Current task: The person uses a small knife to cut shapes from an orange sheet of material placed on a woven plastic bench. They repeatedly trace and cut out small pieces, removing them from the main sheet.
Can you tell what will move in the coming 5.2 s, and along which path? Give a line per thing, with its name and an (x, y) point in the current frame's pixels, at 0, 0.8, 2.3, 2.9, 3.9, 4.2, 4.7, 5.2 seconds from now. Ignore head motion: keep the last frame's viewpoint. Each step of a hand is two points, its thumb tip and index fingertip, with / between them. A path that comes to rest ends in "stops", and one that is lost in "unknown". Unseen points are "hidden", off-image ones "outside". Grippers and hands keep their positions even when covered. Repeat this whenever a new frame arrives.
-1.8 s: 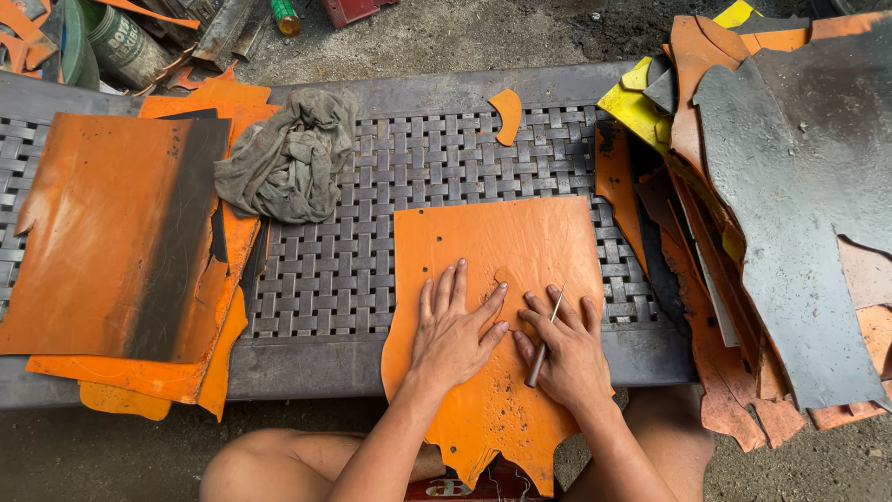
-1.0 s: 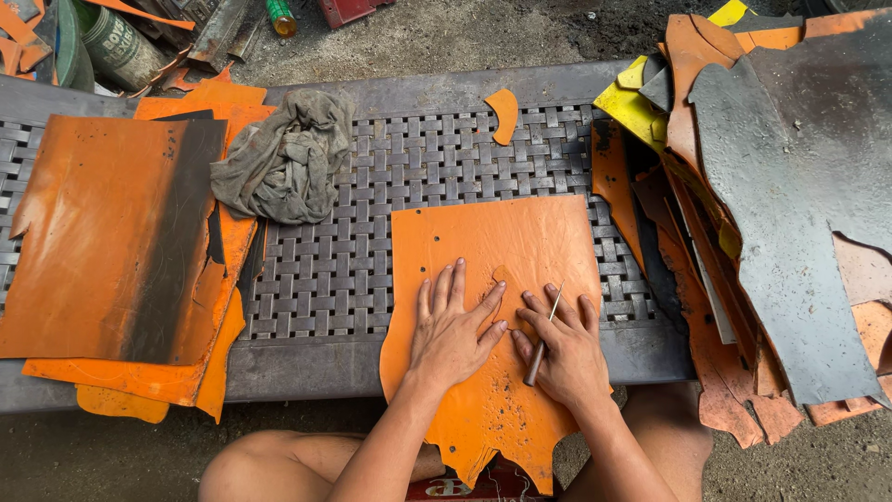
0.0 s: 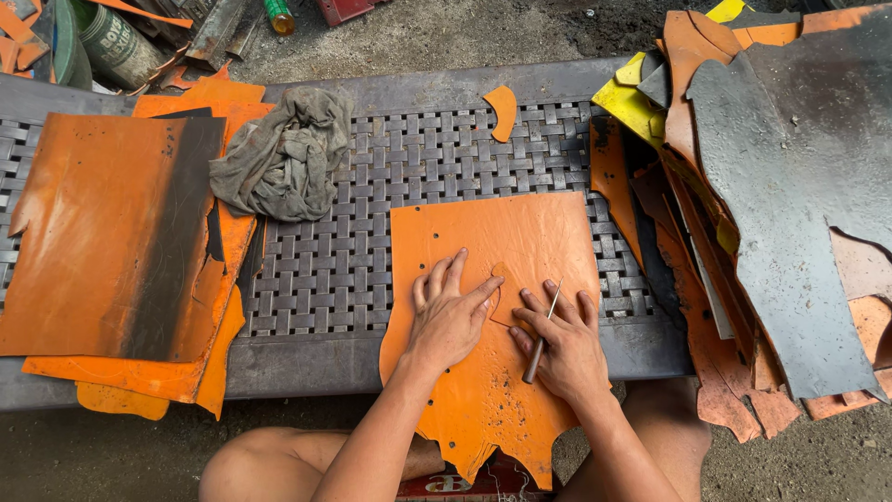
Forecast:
wooden-handled awl: (539, 343) (540, 344) (539, 342) (541, 343) (566, 271) (563, 289) (573, 376) (575, 377)
left hand: (484, 305)/(501, 283) (485, 306)/(501, 283) (499, 312)/(500, 283) (498, 317)/(505, 285) (494, 312)/(509, 279) (489, 312)/(501, 277) (507, 305)/(507, 278) (502, 296)/(499, 302)
right hand: (510, 335)/(517, 315) (510, 337)/(517, 315) (510, 336)/(516, 314) (514, 334)/(519, 314) (540, 252)/(525, 264) (540, 272)/(532, 277) (554, 348)/(537, 345) (555, 346)/(543, 343)

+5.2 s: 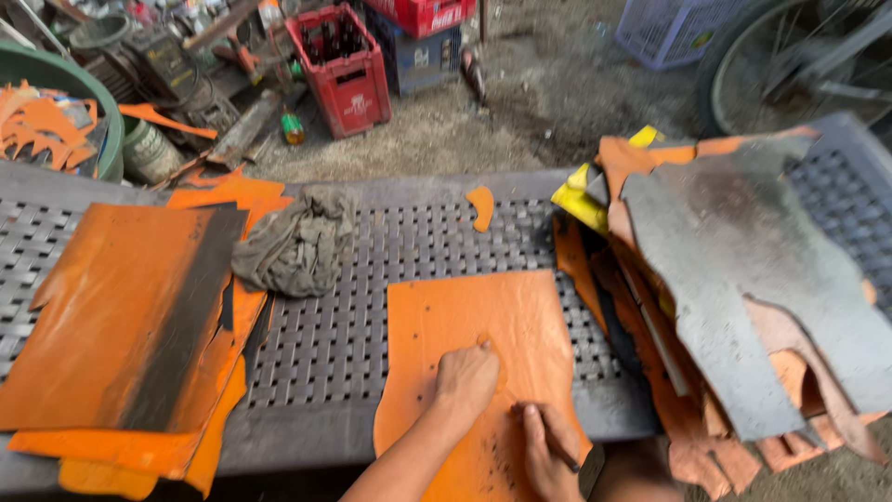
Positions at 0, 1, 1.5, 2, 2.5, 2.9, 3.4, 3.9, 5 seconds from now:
wooden-handled awl: (549, 436) (535, 432) (535, 432) (557, 423) (516, 433) (507, 423) (510, 426) (579, 345) (471, 333)
left hand: (482, 361)/(480, 367) (475, 374)/(475, 361) (476, 370)/(477, 366) (494, 379)/(480, 372) (489, 388)/(476, 369) (487, 391)/(476, 368) (484, 383)/(481, 369) (509, 383)/(502, 387) (514, 386)/(506, 388)
right hand: (531, 406)/(520, 404) (521, 404)/(515, 403) (522, 404)/(515, 405) (542, 404)/(525, 399) (500, 410)/(493, 403) (495, 404)/(488, 397) (496, 409)/(495, 402) (553, 322)/(552, 325) (457, 346)/(471, 351)

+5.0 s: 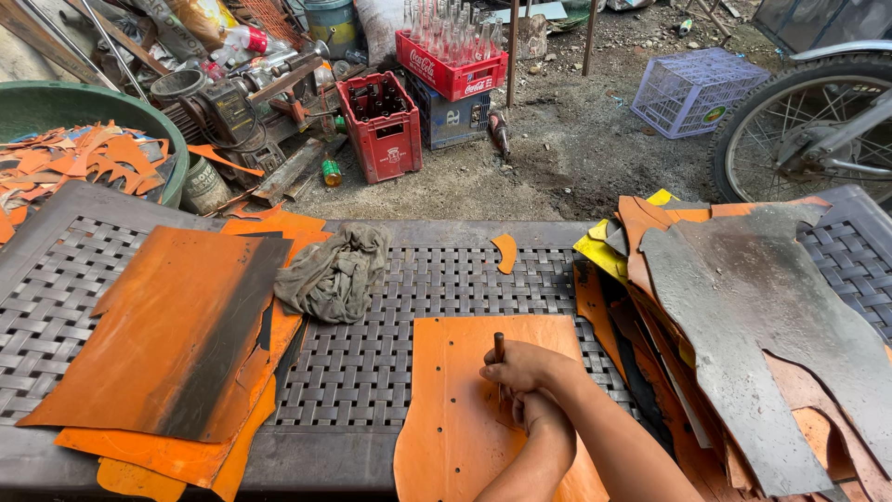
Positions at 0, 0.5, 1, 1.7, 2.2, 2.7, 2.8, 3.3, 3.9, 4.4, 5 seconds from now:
wooden-handled awl: (499, 360) (489, 335) (503, 332) (543, 334) (612, 469) (600, 472) (598, 466) (602, 466) (596, 454) (575, 423) (571, 422)
small curved tan-orange template: (507, 409) (507, 409) (507, 409) (507, 409) (507, 409) (507, 409) (523, 388) (516, 424) (535, 404) (555, 377) (552, 378)
left hand: (538, 417)/(531, 419) (536, 416)/(528, 417) (536, 418)/(528, 416) (540, 421)/(531, 418) (521, 424)/(514, 414) (531, 420)/(503, 394) (527, 422)/(503, 394) (479, 428)/(492, 404) (525, 431)/(513, 395) (539, 402)/(532, 372) (540, 402)/(532, 374)
right hand: (486, 372)/(499, 378) (471, 339)/(490, 347) (484, 331)/(502, 343) (532, 315)/(530, 334) (594, 443)/(596, 439) (582, 448)/(589, 435) (581, 450)/(589, 436) (584, 446)/(592, 434) (570, 441)/(580, 419) (548, 417)/(555, 395) (548, 415)/(551, 394)

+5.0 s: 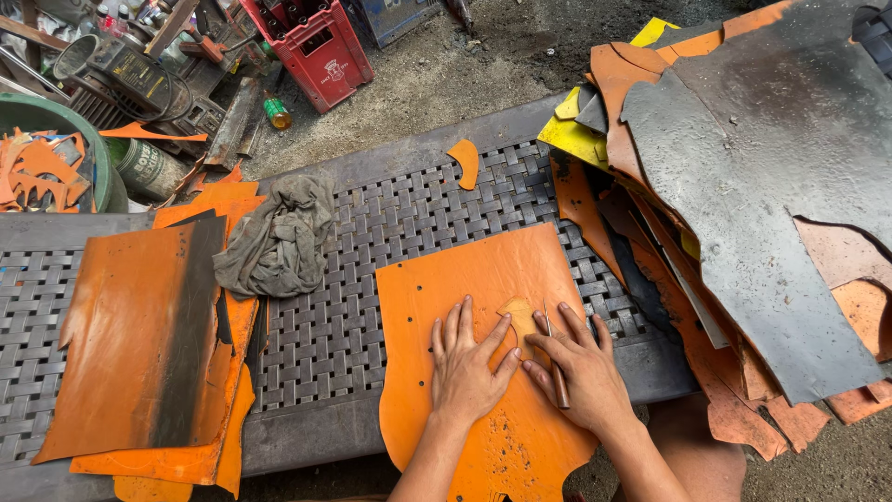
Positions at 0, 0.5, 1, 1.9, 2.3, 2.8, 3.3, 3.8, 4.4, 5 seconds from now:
wooden-handled awl: (555, 367) (553, 367) (552, 364) (549, 367) (559, 363) (561, 262) (564, 285) (609, 412) (534, 423) (597, 317)
left hand: (517, 351)/(508, 319) (515, 352)/(506, 319) (502, 343)/(504, 316) (515, 353)/(503, 319) (501, 352)/(514, 326) (508, 349)/(519, 325) (506, 352)/(520, 326) (523, 346)/(519, 327) (522, 343)/(518, 339) (549, 336)/(552, 338)
right hand: (526, 365)/(530, 339) (526, 364)/(529, 339) (524, 363)/(528, 339) (521, 365)/(526, 342) (529, 353)/(533, 331) (533, 246)/(529, 280) (541, 268)/(536, 294) (582, 373)/(566, 374) (519, 406)/(521, 379) (573, 294)/(565, 278)

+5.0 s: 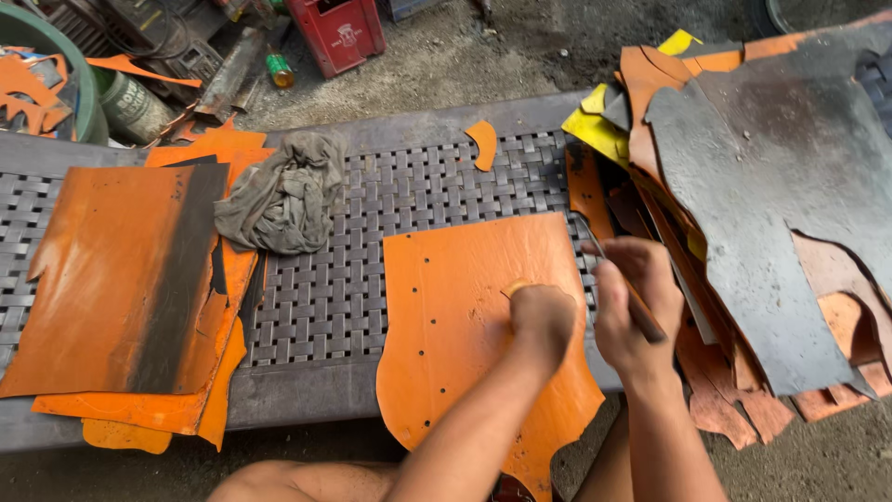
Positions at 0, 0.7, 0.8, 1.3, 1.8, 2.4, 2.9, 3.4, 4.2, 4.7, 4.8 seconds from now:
wooden-handled awl: (627, 290) (513, 275) (511, 275) (513, 272) (484, 268) (524, 246) (530, 246) (618, 307) (587, 408) (524, 318) (502, 373)
small curved tan-orange template: (519, 293) (519, 293) (519, 293) (519, 293) (519, 293) (519, 293) (519, 293) (523, 307) (473, 388) stops
left hand: (550, 315)/(553, 318) (552, 331)/(550, 325) (551, 331)/(549, 324) (549, 333)/(546, 320) (548, 335)/(542, 314) (549, 334)/(544, 314) (551, 338)/(545, 313) (545, 353)/(542, 358) (472, 418)/(464, 400) stops
right hand: (608, 265)/(599, 251) (494, 286)/(516, 296) (493, 286)/(515, 294) (493, 284)/(515, 297) (457, 280)/(471, 275) (505, 247)/(517, 260) (507, 242)/(522, 258) (590, 295)/(592, 289) (575, 391)/(574, 366) (525, 306)/(529, 264) (492, 366)/(480, 334)

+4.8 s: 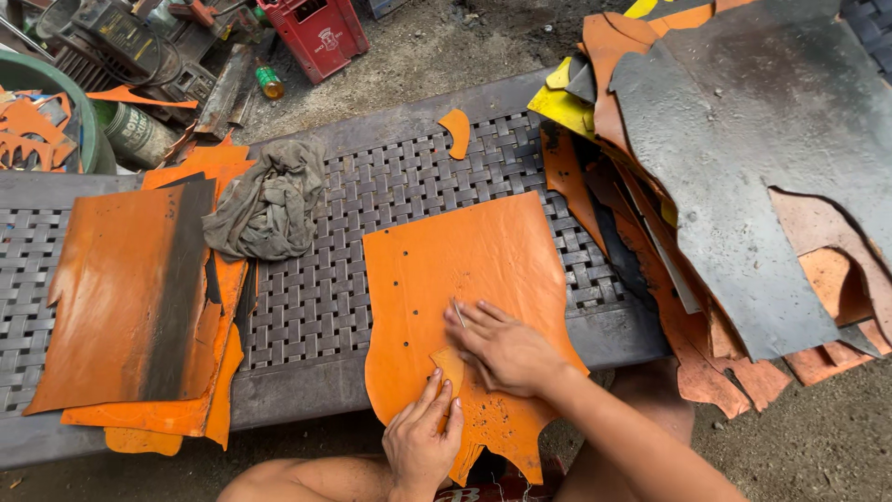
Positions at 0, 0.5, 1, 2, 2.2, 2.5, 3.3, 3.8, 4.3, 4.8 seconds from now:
wooden-handled awl: (475, 351) (548, 326) (542, 321) (527, 328) stops
small curved tan-orange template: (450, 371) (451, 351) (483, 285) (478, 266) stops
left hand: (454, 400)/(446, 382) (453, 387)/(438, 364) (498, 323)/(478, 310) (494, 325)/(487, 284) (495, 325)/(489, 287) (496, 324)/(490, 286) (495, 323)/(490, 285) (478, 319)/(488, 284) stops
right hand: (465, 346)/(450, 316) (533, 316)/(541, 303) (521, 314)/(532, 293) (500, 327)/(510, 300) (497, 329)/(508, 298) (498, 330)/(507, 298) (497, 329)/(508, 298) (498, 331)/(507, 305) stops

